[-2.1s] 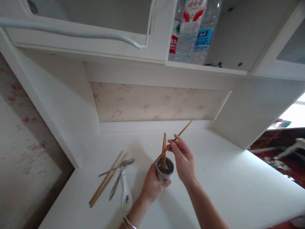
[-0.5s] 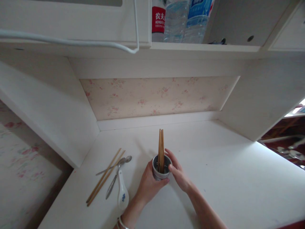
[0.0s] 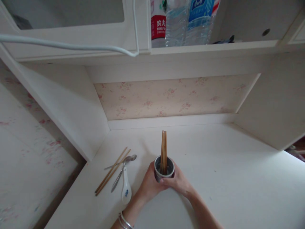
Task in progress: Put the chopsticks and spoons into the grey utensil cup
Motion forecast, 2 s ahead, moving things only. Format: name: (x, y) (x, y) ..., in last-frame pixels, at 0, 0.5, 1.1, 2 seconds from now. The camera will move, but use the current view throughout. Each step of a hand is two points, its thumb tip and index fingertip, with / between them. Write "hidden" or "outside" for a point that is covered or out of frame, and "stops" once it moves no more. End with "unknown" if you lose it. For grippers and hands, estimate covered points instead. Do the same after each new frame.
wooden chopstick: (112, 170) (113, 167) (113, 160) (158, 146)
left hand: (172, 185)/(164, 163) (121, 162)/(121, 163) (117, 157)/(118, 160) (162, 146)/(162, 145)

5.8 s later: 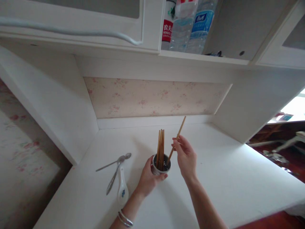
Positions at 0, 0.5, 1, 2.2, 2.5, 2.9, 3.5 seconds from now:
wooden chopstick: (176, 141) (164, 150) hidden hidden hidden hidden hidden
metal spoon with wide handle: (115, 175) (115, 175) (115, 175) (117, 173) (116, 171) (127, 151) (160, 156)
left hand: (168, 175)/(160, 155) (167, 174)/(159, 155) (170, 175)/(161, 155) (120, 171)/(121, 171) (118, 167)/(119, 170) (129, 150)/(127, 151) (160, 155)/(158, 155)
right hand: (175, 141)/(178, 135) (164, 147)/(163, 148) (166, 173)/(164, 148) (164, 176)/(161, 156) stops

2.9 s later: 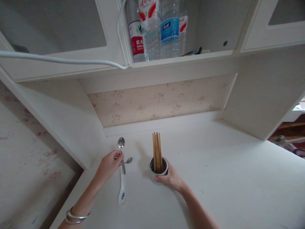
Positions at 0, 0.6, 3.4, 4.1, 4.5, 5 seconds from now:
metal spoon with wide handle: (122, 155) (153, 159) hidden (155, 158) stops
metal spoon with long thin handle: (126, 162) (126, 162) (158, 147) (165, 158) stops
left hand: (124, 155)/(123, 156) (153, 158)/(153, 158) unknown
right hand: (155, 180)/(156, 160) (155, 180)/(155, 158) (156, 143)/(163, 145) (161, 158)/(165, 159) (158, 172)/(163, 156) (157, 179)/(158, 162)

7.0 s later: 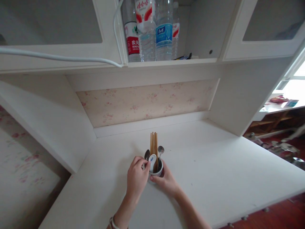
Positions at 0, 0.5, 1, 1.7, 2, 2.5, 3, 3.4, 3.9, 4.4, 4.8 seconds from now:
grey perforated utensil cup: (156, 170) (159, 167) (184, 141) (184, 142) (180, 141) stops
metal spoon with wide handle: (147, 156) (155, 151) (182, 130) (182, 130) stops
metal spoon with long thin handle: (160, 156) (167, 155) (192, 134) (192, 134) stops
white ceramic spoon: (152, 163) (159, 161) (184, 136) stops
bunch of wooden chopsticks: (154, 149) (163, 146) (190, 128) (189, 128) (187, 127) stops
left hand: (149, 161)/(149, 164) (140, 162)/(135, 172) (141, 168)/(134, 176) (140, 167)/(134, 176) (141, 168)/(134, 176) (138, 167)/(142, 174) (140, 168)/(143, 176) (137, 164)/(143, 173) stops
right hand: (150, 178)/(153, 159) (157, 170)/(161, 155) (180, 140)/(187, 135) (180, 142)/(187, 136) (182, 150)/(192, 145) (131, 167)/(130, 169) (132, 169)/(130, 169) stops

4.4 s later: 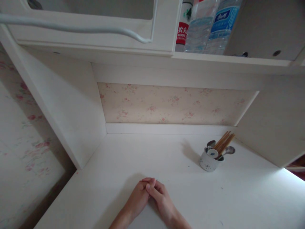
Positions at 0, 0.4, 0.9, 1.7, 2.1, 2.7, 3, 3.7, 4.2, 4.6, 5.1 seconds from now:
grey perforated utensil cup: (210, 160) (210, 160) (210, 160) (210, 160) (210, 160) (210, 160) (210, 160) (210, 160) (211, 159) (180, 165) (153, 206)
metal spoon with wide handle: (211, 145) (211, 145) (211, 145) (211, 145) (211, 145) (211, 145) (211, 145) (211, 145) (211, 144) (175, 146) (158, 163)
metal spoon with long thin handle: (225, 153) (225, 153) (225, 153) (225, 153) (225, 153) (225, 153) (225, 153) (225, 153) (224, 153) (186, 148) (139, 176)
white ceramic spoon: (213, 153) (213, 153) (213, 153) (213, 153) (213, 153) (213, 153) (213, 153) (213, 153) (212, 153) (180, 153) (141, 187)
bunch of wooden chopsticks: (223, 144) (223, 144) (223, 144) (223, 144) (223, 144) (223, 144) (223, 144) (223, 144) (222, 144) (180, 140) (130, 177)
left hand: (155, 179)/(160, 189) (156, 179)/(160, 191) (156, 179)/(160, 192) (156, 179)/(160, 190) (156, 179)/(159, 193) (156, 179)/(160, 191) (156, 180)/(161, 190) (155, 179)/(148, 194) (156, 179)/(148, 191) (144, 170)/(146, 171) (123, 163)/(131, 160)
right hand: (147, 185)/(141, 182) (147, 185)/(141, 182) (147, 186)/(141, 183) (146, 186)/(141, 184) (146, 186)/(141, 184) (146, 186)/(141, 184) (146, 186)/(141, 184) (197, 161)/(205, 164) (203, 157)/(215, 158) (178, 164)/(180, 159) (154, 201)/(147, 193)

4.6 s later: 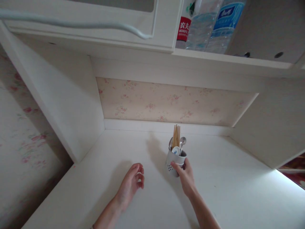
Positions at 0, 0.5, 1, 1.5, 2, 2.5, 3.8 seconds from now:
grey perforated utensil cup: (175, 163) (145, 201) (150, 199) (149, 200) (150, 201) (150, 202) (155, 201)
metal spoon with wide handle: (171, 144) (153, 160) (126, 184) (125, 183) (125, 182) (121, 181) (118, 178)
metal spoon with long thin handle: (182, 147) (132, 172) hidden hidden hidden (130, 177) (128, 173)
white ceramic spoon: (176, 151) (134, 183) (139, 177) (137, 178) (136, 179) (129, 180) (127, 173)
bunch of wooden chopsticks: (176, 138) (123, 173) (127, 173) (126, 173) (126, 174) (123, 176) (125, 177)
left hand: (140, 166)/(142, 168) (120, 159)/(127, 156) (124, 162)/(129, 160) (125, 161)/(132, 160) (124, 161)/(132, 159) (118, 161)/(126, 160) (119, 161)/(121, 161)
right hand: (173, 162)/(176, 157) (148, 196)/(142, 188) (155, 182)/(146, 190) (155, 182)/(144, 195) (157, 181)/(143, 191) (155, 182)/(143, 196) (159, 178)/(149, 195)

